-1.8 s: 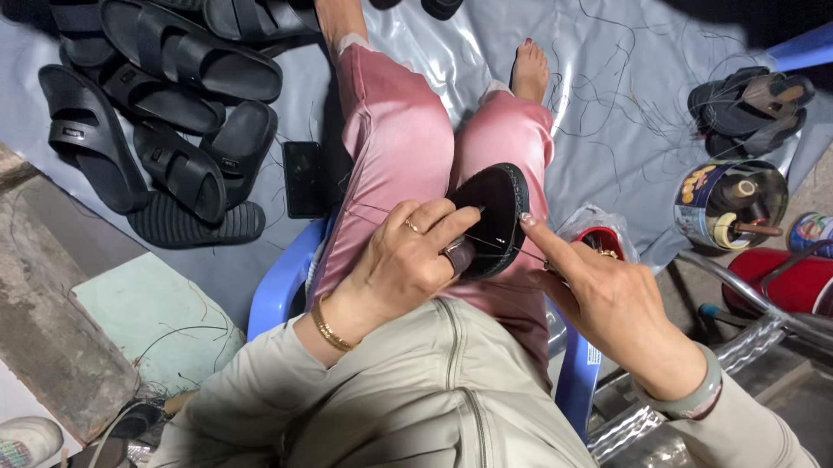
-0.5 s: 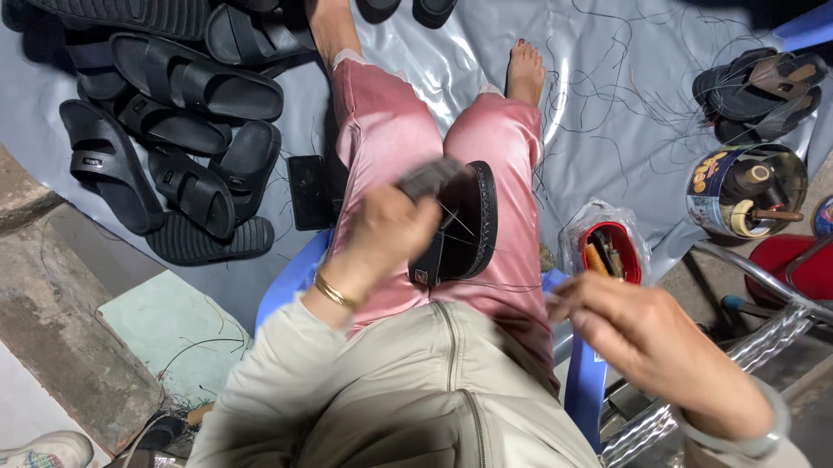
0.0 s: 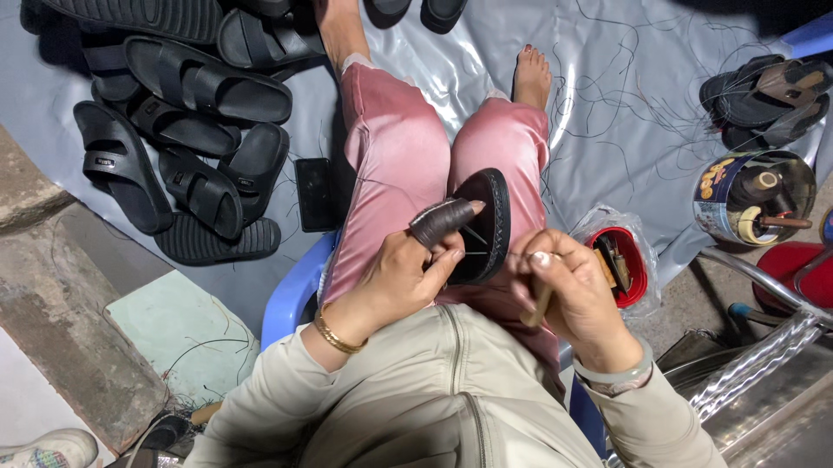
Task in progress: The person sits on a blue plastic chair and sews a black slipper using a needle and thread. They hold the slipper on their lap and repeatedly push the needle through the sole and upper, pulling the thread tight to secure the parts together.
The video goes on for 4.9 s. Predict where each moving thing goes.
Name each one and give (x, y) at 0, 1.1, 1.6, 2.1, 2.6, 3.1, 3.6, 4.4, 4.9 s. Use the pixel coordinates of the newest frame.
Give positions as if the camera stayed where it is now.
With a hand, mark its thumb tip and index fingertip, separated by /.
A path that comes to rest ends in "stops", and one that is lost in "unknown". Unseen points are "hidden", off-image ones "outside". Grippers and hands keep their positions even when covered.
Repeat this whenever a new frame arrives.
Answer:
wooden-handled sewing awl: (540, 299) (585, 248) (640, 256) hidden hidden hidden (542, 265) (650, 306) (563, 257)
black sewing thread: (474, 235) (443, 169) (458, 222) (396, 228) (470, 236) (470, 236) (400, 219) (535, 263) (522, 250)
left hand: (465, 249)/(472, 244) (381, 66)/(402, 90) (405, 149)/(428, 136) (257, 211)/(235, 203) (494, 270)/(489, 164) (503, 270)/(500, 170) (467, 297)/(459, 296) (499, 245)/(508, 219) (509, 253)/(517, 179)
right hand: (534, 256)/(528, 266) (555, 248)/(557, 259) (609, 243)/(608, 274) (549, 281)/(516, 235) (570, 277)/(520, 235) (520, 265)/(506, 211) (532, 265)/(515, 219) (650, 328)/(619, 269) (538, 259)/(545, 257)

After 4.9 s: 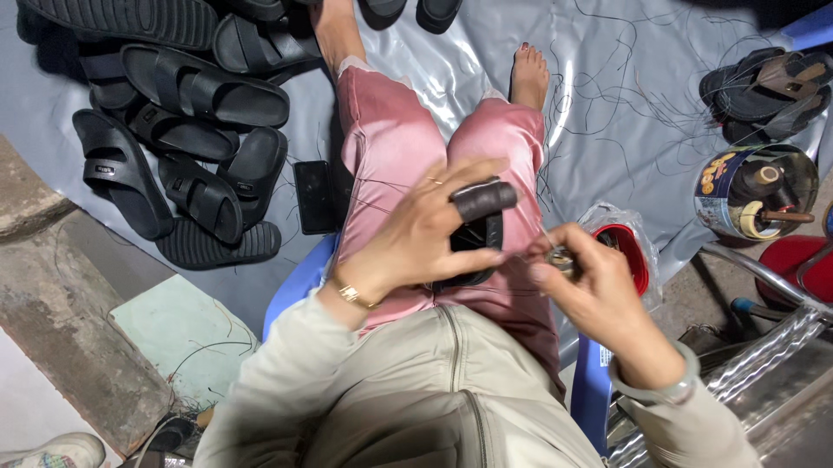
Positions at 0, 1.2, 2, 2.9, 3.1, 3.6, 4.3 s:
black thong slipper with stitched sole: (471, 237) (476, 240) (462, 220) stops
wooden-handled sewing awl: (560, 260) (533, 281) (527, 318) (564, 263) (549, 292) hidden hidden
black sewing thread: (518, 254) (391, 200) (438, 226) (449, 162) (450, 166) (394, 219) (458, 239)
left hand: (504, 258)/(511, 184) (507, 218)/(514, 182) (484, 309)/(499, 282) (390, 24)/(420, 27) (360, 5)/(388, 20) (295, 190)/(303, 160) (486, 269)/(469, 161)
right hand: (534, 263)/(541, 260) (550, 226)/(540, 243) (525, 313)/(492, 308) (566, 232)/(571, 267) (557, 241)/(565, 278) (572, 247)/(561, 201) (549, 270)/(509, 228)

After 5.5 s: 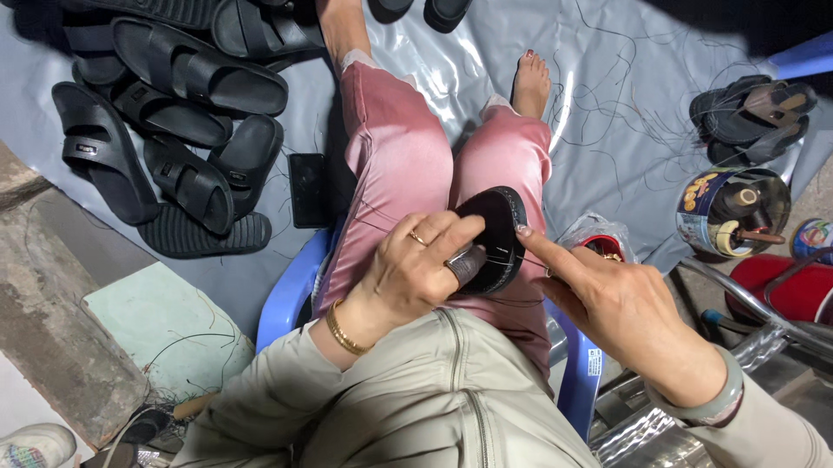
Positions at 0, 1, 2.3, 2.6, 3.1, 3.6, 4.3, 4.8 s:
black thong slipper with stitched sole: (489, 238) (487, 242) (471, 241) (471, 241) (471, 241) (500, 261) (475, 248) (475, 248)
wooden-handled sewing awl: (547, 270) (660, 318) hidden (576, 254) (622, 295) (559, 292) hidden hidden
black sewing thread: (492, 261) (543, 270) (475, 266) (485, 198) (483, 235) (384, 269) (456, 264) (414, 264)
left hand: (489, 256)/(474, 242) (506, 255)/(501, 238) (436, 292)/(418, 295) (458, 89)/(435, 121) (388, 47)/(397, 72) (522, 330)/(511, 216) (449, 309)/(443, 308) (342, 251)/(349, 216)
right hand: (540, 285)/(524, 232) (658, 339)/(633, 286) (727, 202)/(731, 181) (539, 251)/(535, 257) (633, 250)/(615, 259) (525, 272)/(517, 279) (502, 388)/(492, 367) (547, 326)/(524, 288)

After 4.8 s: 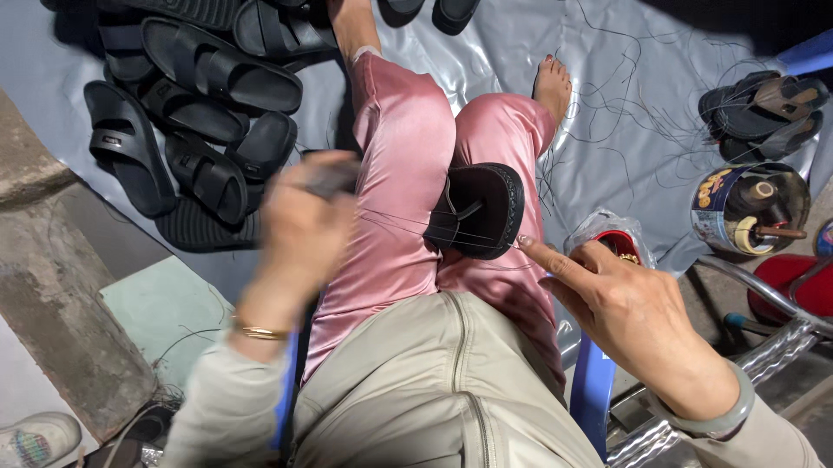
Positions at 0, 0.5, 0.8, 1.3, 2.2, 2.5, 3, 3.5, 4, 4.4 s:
black thong slipper with stitched sole: (478, 212) (497, 210) (502, 208) (494, 212) (490, 210) (488, 206) (495, 208) (495, 210) (482, 206) (482, 206)
wooden-handled sewing awl: hidden hidden hidden (546, 260) hidden hidden (538, 252) (638, 292) (590, 321) (541, 350)
black sewing thread: (419, 229) (384, 214) (384, 214) (497, 264) (475, 222) (484, 270) (490, 245) (530, 267) (476, 214) (447, 200)
left hand: (347, 207)/(354, 173) (508, 257)/(516, 172) (506, 250)/(522, 168) (481, 247)/(471, 256) (459, 230)/(444, 209) (481, 301)/(480, 287) (485, 260)/(490, 218) (513, 246)/(495, 226) (433, 162)/(417, 128) (516, 319)/(508, 303)
right hand: (552, 280)/(528, 240) (566, 278)/(537, 228) (531, 258)/(521, 206) (539, 271)/(535, 223) (533, 265)/(503, 223) (525, 265)/(505, 220) (536, 266)/(525, 221) (641, 326)/(615, 258) (580, 283)/(575, 276) (522, 295)/(495, 267)

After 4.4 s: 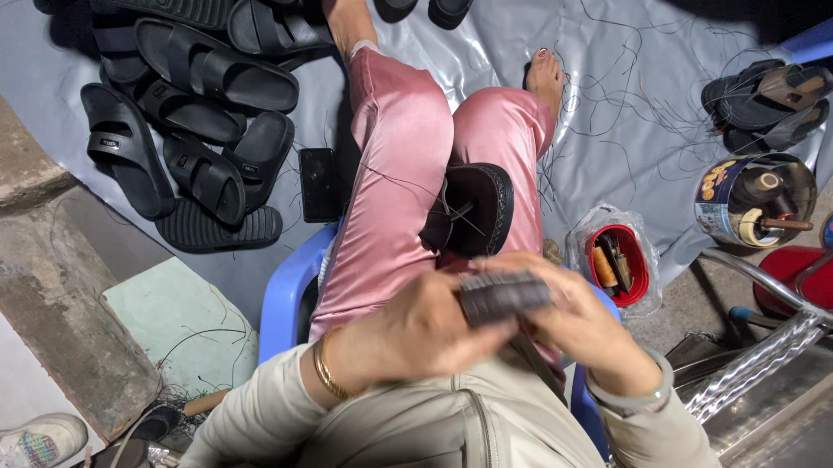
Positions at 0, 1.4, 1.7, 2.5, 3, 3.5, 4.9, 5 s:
black thong slipper with stitched sole: (470, 211) (470, 211) (470, 211) (483, 204) (489, 201) (484, 209) stops
wooden-handled sewing awl: (531, 351) hidden hidden hidden hidden (534, 249) (594, 263) (569, 271)
black sewing thread: (436, 202) (534, 248) (390, 209) (474, 231) (474, 231) (497, 256) (463, 207) (505, 255)
left hand: (505, 320)/(497, 305) (506, 263)/(464, 256) (201, 155)/(210, 144) (500, 253)/(496, 162) (498, 249)/(506, 163) (472, 263)/(450, 267) (413, 172)/(383, 152) (469, 227)/(479, 172)
right hand: (512, 296)/(485, 268) (588, 241)/(589, 247) (565, 281)/(542, 226) (571, 272)/(524, 228) (531, 255)/(504, 207) (530, 263)/(523, 216) (559, 274)/(566, 253) (531, 262)/(540, 262)

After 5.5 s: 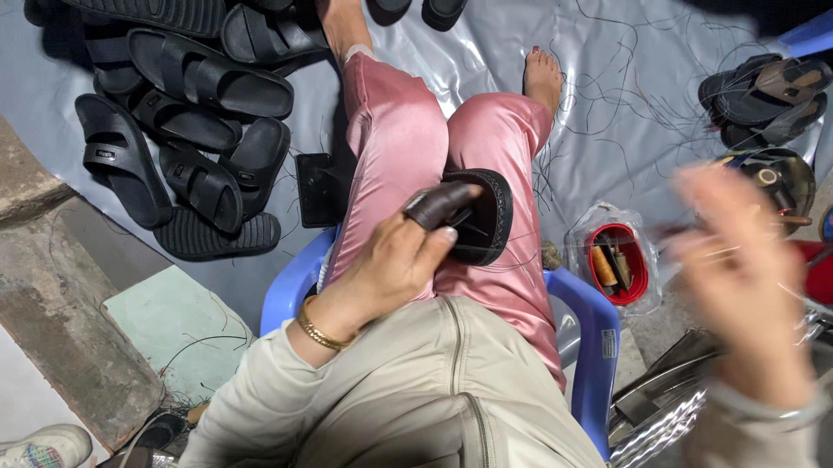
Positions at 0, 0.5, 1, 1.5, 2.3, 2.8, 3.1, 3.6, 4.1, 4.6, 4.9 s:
wooden-handled sewing awl: (561, 266) (556, 253) (624, 275) hidden hidden (539, 255) (538, 251) (531, 242) (561, 249) (560, 257) (560, 263)
black sewing thread: (501, 250) (460, 202) (462, 207) (384, 217) (366, 200) (494, 251) (477, 243) (487, 238) (520, 259) (459, 215) (489, 230)
left hand: (452, 237)/(458, 218) (405, 127)/(387, 160) (355, 72)/(374, 80) (217, 175)/(210, 178) (499, 255)/(499, 171) (487, 253)/(472, 211) (469, 301)/(475, 290) (480, 262)/(488, 220) (487, 262)/(462, 244) (438, 179)/(451, 143) (473, 250)/(460, 238)
right hand: (683, 239)/(690, 184) (525, 251)/(518, 228) (622, 245)/(615, 277) (558, 273)/(530, 224) (571, 263)/(516, 211) (533, 270)/(522, 214) (529, 264)/(521, 216) (537, 259)/(516, 215) (591, 277)/(540, 217) (612, 304)/(590, 309) (519, 259)/(523, 256)

